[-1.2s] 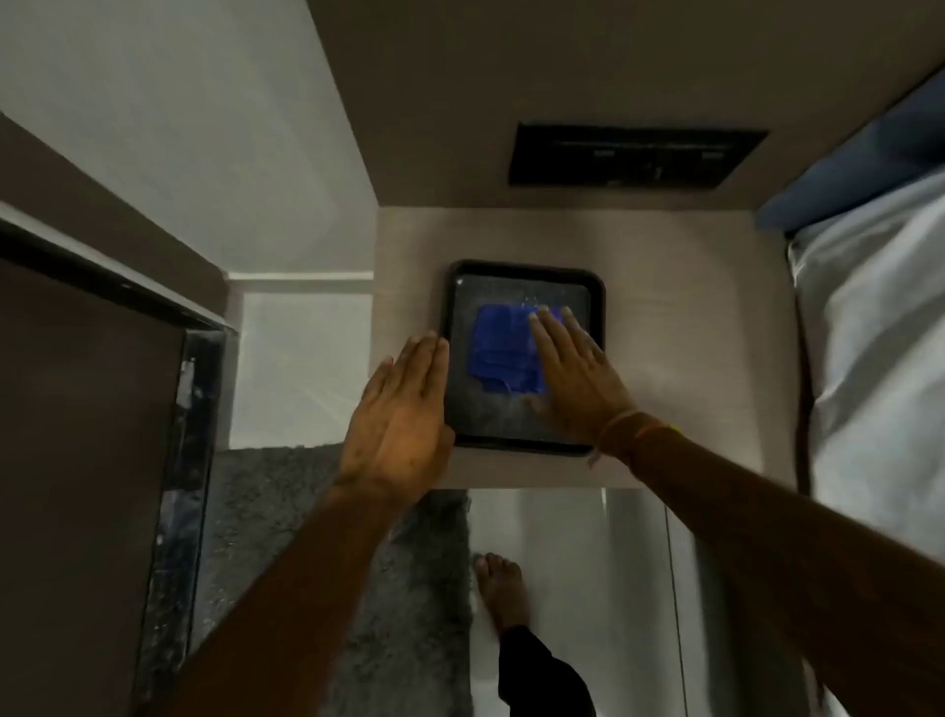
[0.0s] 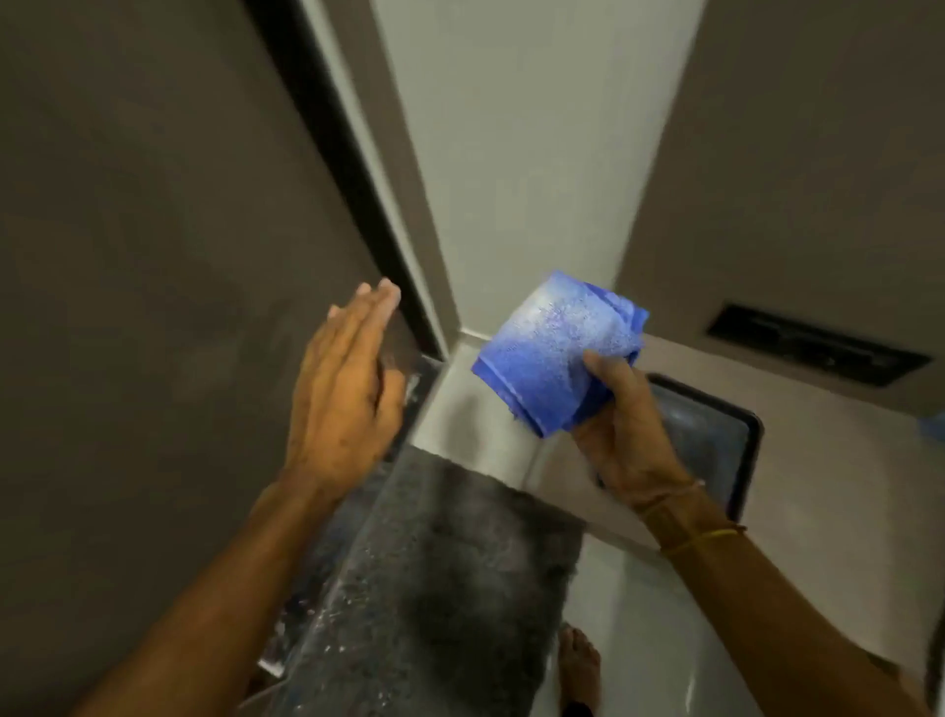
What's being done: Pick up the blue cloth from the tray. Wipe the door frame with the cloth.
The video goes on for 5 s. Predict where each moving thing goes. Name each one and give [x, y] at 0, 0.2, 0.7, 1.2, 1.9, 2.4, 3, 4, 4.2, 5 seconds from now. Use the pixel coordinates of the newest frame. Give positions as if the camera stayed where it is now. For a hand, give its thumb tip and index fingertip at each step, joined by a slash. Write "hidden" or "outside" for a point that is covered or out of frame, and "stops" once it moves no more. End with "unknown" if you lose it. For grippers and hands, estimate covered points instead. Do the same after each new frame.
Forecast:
blue microfiber cloth: [558, 352] [35, 320] hidden hidden hidden hidden hidden hidden hidden hidden
left hand: [385, 361]/[389, 286] outside unknown
right hand: [571, 353]/[566, 326] outside unknown

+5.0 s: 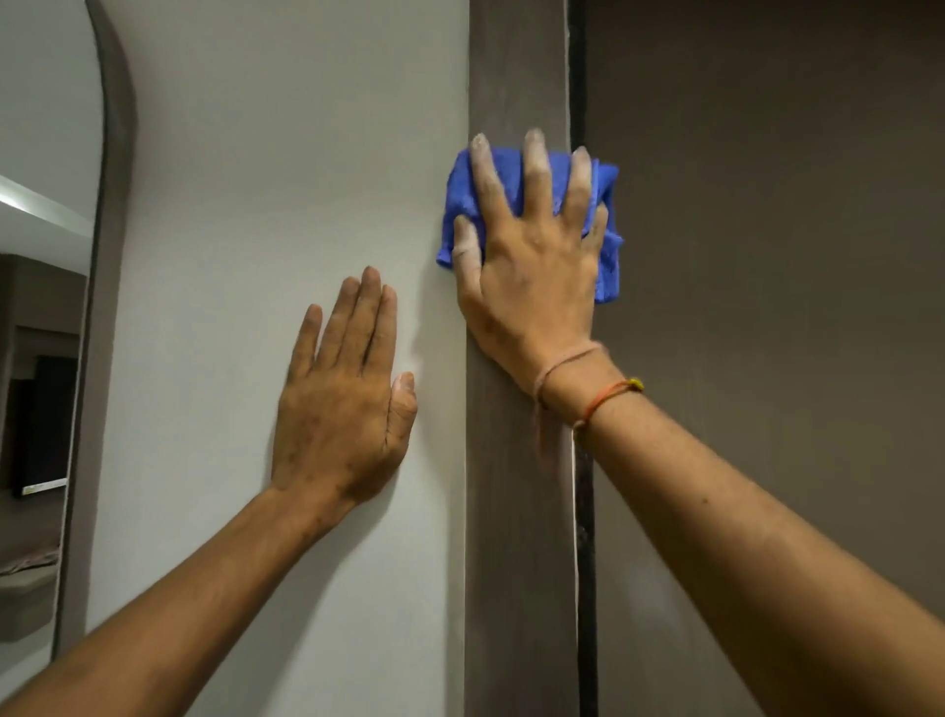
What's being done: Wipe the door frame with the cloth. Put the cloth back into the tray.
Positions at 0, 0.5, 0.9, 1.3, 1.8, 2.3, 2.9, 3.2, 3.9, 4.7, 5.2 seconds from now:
blue microfiber cloth: [530, 219] [530, 249] [533, 222] [537, 349] [532, 393] [532, 355] [533, 291] [533, 330] outside hidden hidden
left hand: [405, 372]/[383, 289] [411, 366]/[388, 280] [418, 344]/[393, 260] [420, 345]/[395, 261] [414, 348]/[390, 264] [415, 360]/[393, 276] [414, 363]/[393, 280] [414, 365]/[392, 281] outside unknown
right hand: [461, 223]/[483, 144] [461, 255]/[487, 173] [466, 232]/[484, 153] [464, 357]/[480, 274] [444, 412]/[483, 323] [445, 370]/[481, 280] [447, 306]/[487, 213] [445, 337]/[477, 244] outside unknown

